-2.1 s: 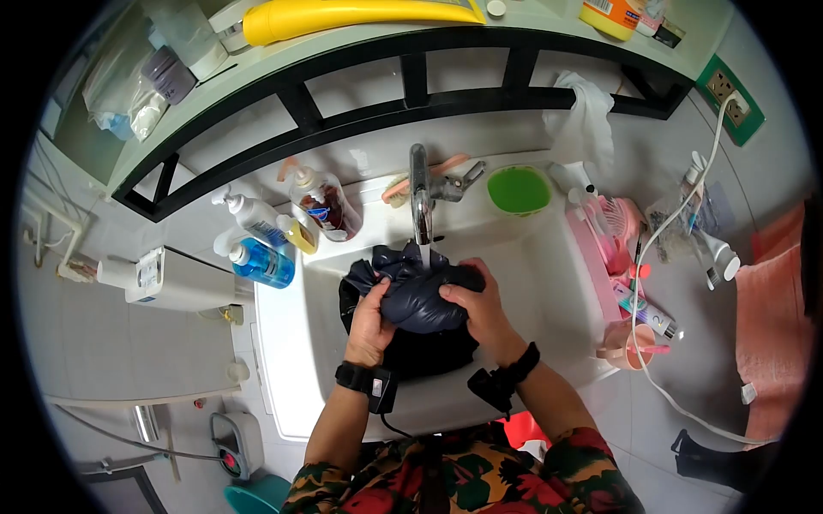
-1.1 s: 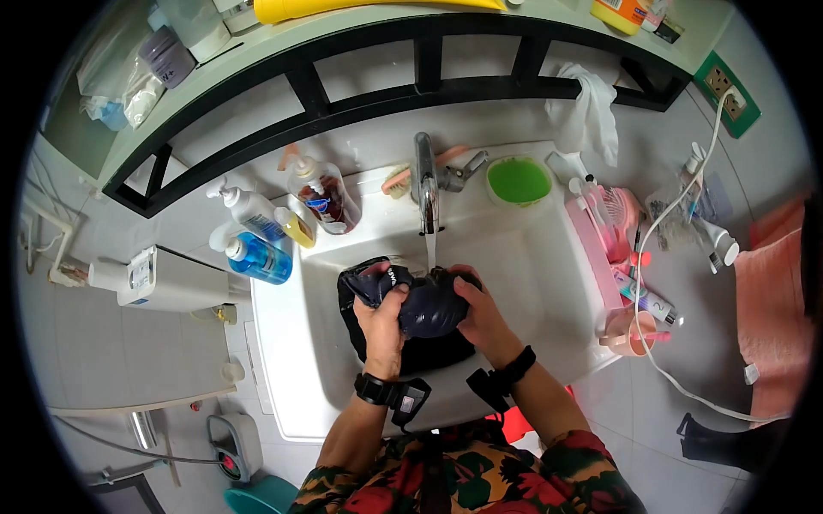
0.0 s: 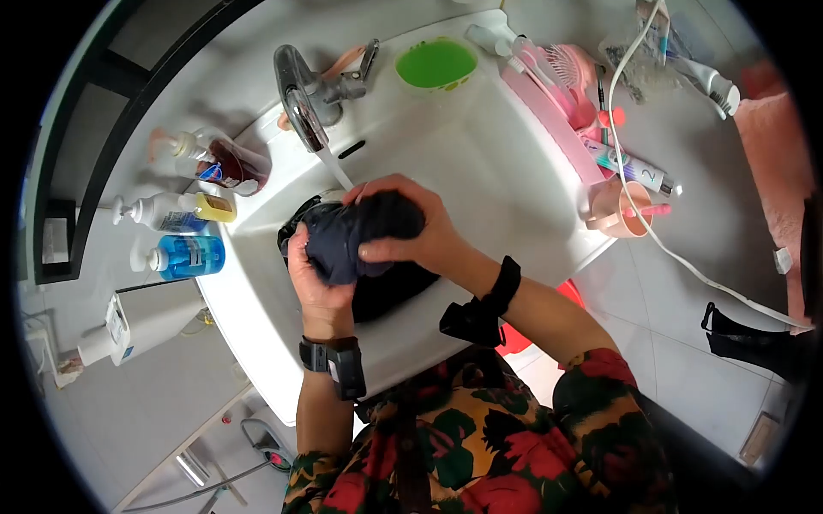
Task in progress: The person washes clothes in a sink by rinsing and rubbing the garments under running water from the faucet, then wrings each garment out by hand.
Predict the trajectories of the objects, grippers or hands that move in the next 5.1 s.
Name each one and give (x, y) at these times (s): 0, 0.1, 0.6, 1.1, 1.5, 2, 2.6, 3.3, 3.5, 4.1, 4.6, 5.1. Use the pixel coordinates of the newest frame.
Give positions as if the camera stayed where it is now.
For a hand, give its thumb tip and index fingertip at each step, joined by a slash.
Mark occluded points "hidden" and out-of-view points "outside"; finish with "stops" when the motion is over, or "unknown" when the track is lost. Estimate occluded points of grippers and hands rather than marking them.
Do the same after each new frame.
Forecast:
dark navy garment: (356, 235) (361, 231) (378, 244) (393, 271) (367, 250) (339, 220) (348, 214) (340, 234) (347, 241) hidden hidden hidden
white garment: hidden hidden hidden (311, 206) (311, 206) (311, 206) (311, 206) (311, 206) (311, 206) (384, 194) (382, 187) (380, 195)
black garment: (379, 289) (379, 289) (379, 289) (379, 289) (379, 289) (379, 289) (379, 289) (379, 289) (374, 282) (399, 259) (405, 247) (395, 258)
left hand: (298, 226)/(323, 209) (312, 222)/(316, 210) (386, 265)/(376, 261) (425, 338)/(430, 335) (419, 283)/(423, 270) (317, 214)/(297, 206) (336, 244)/(317, 216) (329, 259)/(277, 231) (334, 261)/(299, 238) (374, 284)/(355, 247) (417, 260)/(402, 220) (363, 234)/(342, 208)
right hand: (369, 262)/(361, 215) (382, 224)/(384, 182) (389, 203)/(374, 208) (363, 268)/(364, 257) (359, 249)/(354, 235) (357, 201)/(363, 165) (375, 213)/(360, 154) (371, 242)/(368, 178) (373, 242)/(367, 212) (455, 229)/(426, 215) (420, 250)/(394, 204) (419, 212)/(405, 209)

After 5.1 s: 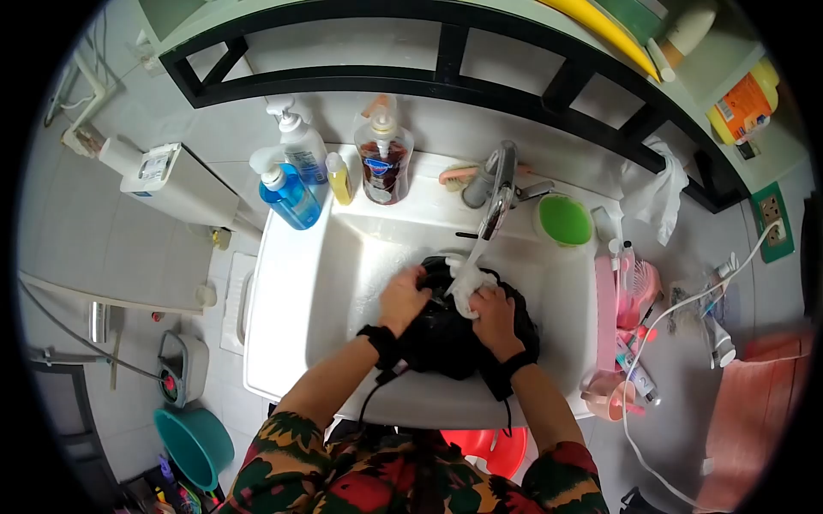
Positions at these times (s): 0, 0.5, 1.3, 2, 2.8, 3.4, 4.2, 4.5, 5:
dark navy garment: hidden hidden hidden hidden hidden (475, 280) (451, 292) stops
white garment: (468, 283) (485, 321) (481, 300) (457, 319) (437, 285) (439, 307) (400, 303) (405, 302) (409, 300)
black garment: (447, 334) (455, 365) (452, 338) (438, 360) (419, 333) (416, 348) (392, 353) stops
left hand: (431, 299)/(428, 267) (442, 329)/(450, 305) (450, 350)/(461, 306) (425, 351)/(439, 317) (412, 340)/(426, 281) (394, 326)/(415, 305) (344, 340)/(355, 313) (367, 339)/(371, 290) (388, 334)/(392, 278)
right hand: (480, 313)/(474, 305) (529, 340)/(534, 332) (476, 346)/(481, 309) (461, 353)/(476, 327) (444, 327)/(459, 285) (477, 286)/(492, 272) (440, 308)/(464, 297) (438, 308)/(456, 299) (439, 299)/(458, 293)

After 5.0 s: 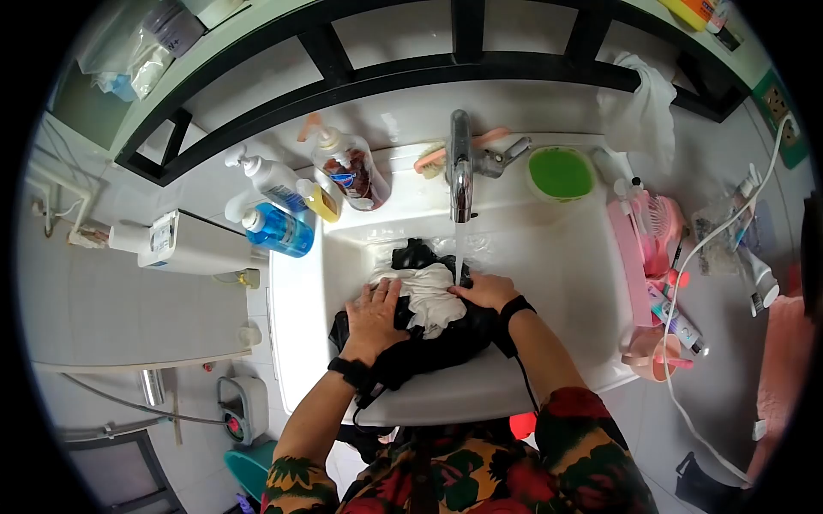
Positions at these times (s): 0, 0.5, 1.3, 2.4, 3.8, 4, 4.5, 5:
dark navy garment: (460, 276) (481, 288) (503, 293) (488, 305) (522, 297) (527, 314) (494, 327) (449, 330)
white garment: (424, 296) (429, 298) (438, 262) (423, 264) stops
black garment: (418, 350) (413, 347) (412, 318) (381, 310) stops
left hand: (407, 336)/(397, 280) (406, 323)/(404, 293) (386, 268)/(372, 245) (421, 353)/(423, 343) (468, 294)/(497, 299) (467, 287)/(491, 290) (477, 319)/(500, 319) (403, 306)/(449, 291)
right hand: (450, 289)/(473, 276) (503, 292)/(505, 287) (477, 341)/(487, 316) (488, 359)/(474, 333) (534, 311)/(530, 290) (569, 315)/(547, 289) (546, 297)/(509, 280) (443, 359)/(469, 279)

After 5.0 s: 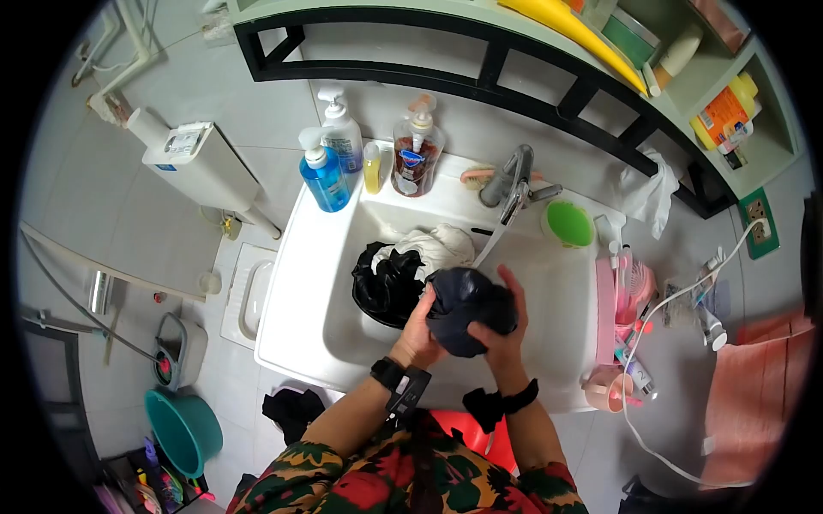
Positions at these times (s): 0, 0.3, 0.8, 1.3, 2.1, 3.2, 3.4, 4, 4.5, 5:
dark navy garment: (468, 310) (468, 311) (485, 317) (496, 321) (463, 333) (264, 438) (276, 435) (287, 419) (287, 419) hidden
white garment: (435, 249) (435, 249) (435, 249) (435, 249) (435, 249) (435, 249) (435, 249) (435, 249) (435, 249) (458, 299)
black garment: (386, 285) (386, 285) (386, 285) (386, 285) (386, 285) (386, 285) (386, 285) (386, 285) (386, 285) (414, 301)
left hand: (430, 281)/(466, 283) (440, 286)/(452, 276) (468, 298)/(464, 289) (514, 361)/(518, 358) (473, 370)/(474, 364) (236, 442)/(237, 441) (250, 438)/(249, 438) (282, 441)/(284, 439) (249, 368)/(248, 356) (417, 306)/(394, 267)
right hand: (471, 324)/(502, 269) (501, 307)/(487, 279) (528, 297)/(505, 286) (508, 299)/(491, 306) (471, 321)/(472, 312) (338, 360)/(330, 341) (343, 358)/(334, 338) (342, 357)/(333, 337) (411, 324)/(417, 289) (472, 328)/(476, 319)

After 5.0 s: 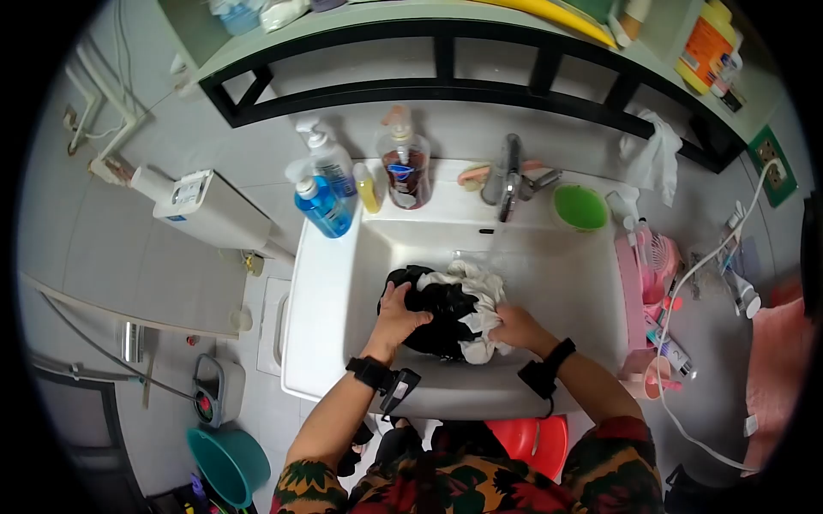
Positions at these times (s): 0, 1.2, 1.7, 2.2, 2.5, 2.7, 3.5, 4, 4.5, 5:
white garment: (477, 303) (554, 300) (546, 323) (515, 298) (451, 304) (458, 309) (464, 282) (492, 282) (456, 288) (466, 293)
black garment: (432, 312) (467, 299) (450, 294) (441, 318) (412, 290) (479, 336) stops
left hand: (432, 317)/(406, 281) (447, 294)/(441, 254) (477, 320)/(488, 284) (418, 371)/(433, 345) (399, 312)/(396, 296) (443, 296)/(433, 282) (456, 237)/(495, 239) (404, 250)/(428, 247) (415, 282)/(411, 276) (458, 328)/(470, 290)
right hand: (493, 331)/(497, 321) (566, 311)/(571, 289) (550, 322)/(567, 310) (537, 301)/(545, 275) (450, 366)/(451, 356) (482, 325)/(486, 313) (456, 319)/(481, 258) (560, 275)/(578, 250) (509, 298)/(520, 259) (490, 327)/(486, 291)

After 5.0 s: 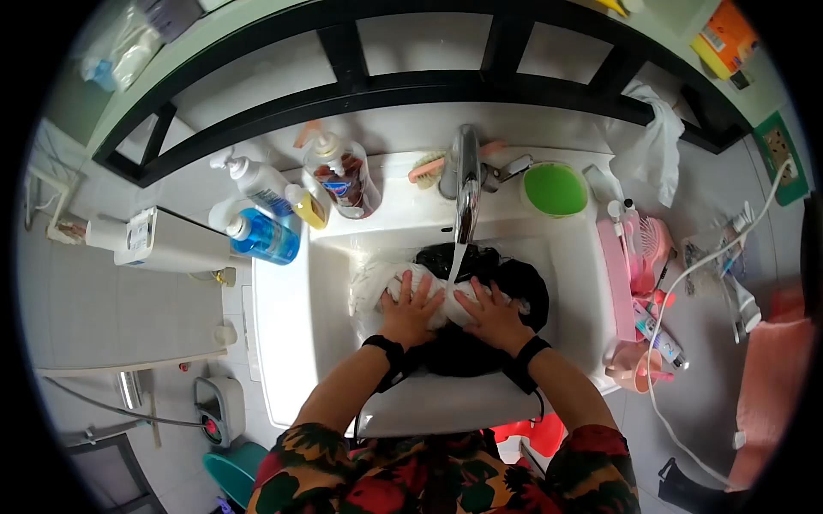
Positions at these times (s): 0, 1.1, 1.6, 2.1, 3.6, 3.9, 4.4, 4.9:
white garment: (437, 298) (444, 327) (428, 296) (435, 287) (440, 280) (439, 295) (422, 322) (429, 294)
left hand: (434, 335)/(441, 293) (399, 341)/(379, 316) (433, 322)/(424, 277) (430, 305)/(426, 272) (432, 285)/(428, 279) (420, 302)/(419, 284) (388, 296)/(375, 279) (438, 312)/(434, 283)
right hand: (468, 329)/(458, 293) (536, 325)/(546, 301) (454, 324)/(452, 291) (458, 301)/(455, 275) (450, 285)/(455, 274) (474, 322)/(474, 276) (451, 349)/(442, 299) (457, 322)/(455, 293)

